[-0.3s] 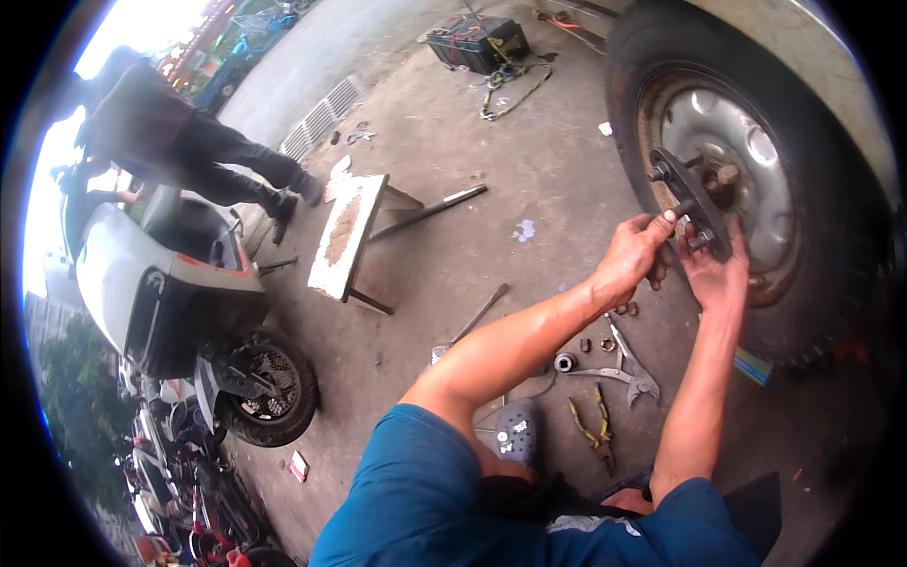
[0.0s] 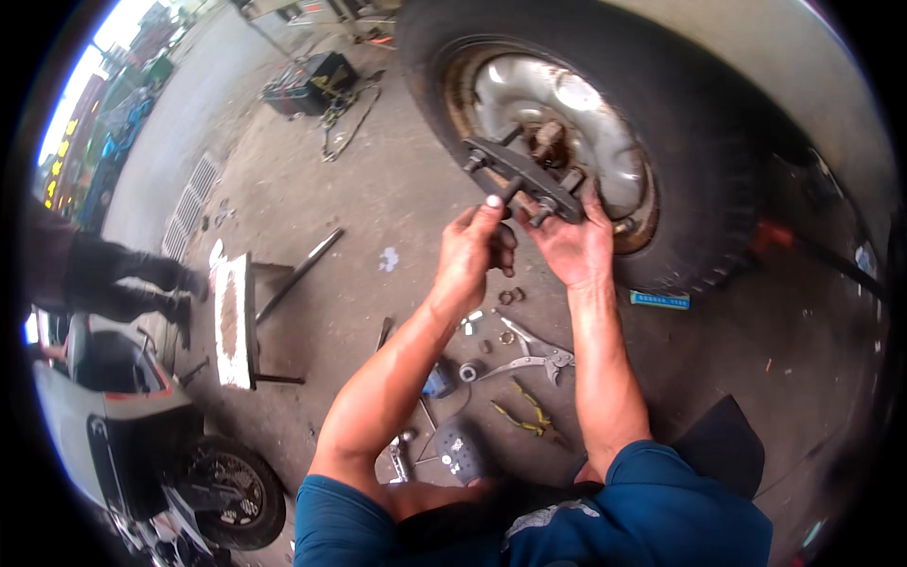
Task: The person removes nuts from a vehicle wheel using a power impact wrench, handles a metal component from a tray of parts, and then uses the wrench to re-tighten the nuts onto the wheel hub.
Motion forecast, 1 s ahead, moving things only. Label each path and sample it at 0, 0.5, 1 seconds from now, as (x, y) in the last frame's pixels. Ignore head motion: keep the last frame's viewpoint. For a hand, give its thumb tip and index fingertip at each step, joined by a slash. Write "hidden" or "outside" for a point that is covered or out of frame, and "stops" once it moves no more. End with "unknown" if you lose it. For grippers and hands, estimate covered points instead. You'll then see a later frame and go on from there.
left hand: (498, 197)/(510, 216) (523, 208)/(506, 201) (515, 220)/(508, 220)
right hand: (588, 182)/(558, 175) (595, 185)/(566, 176) (769, 294)/(786, 271)

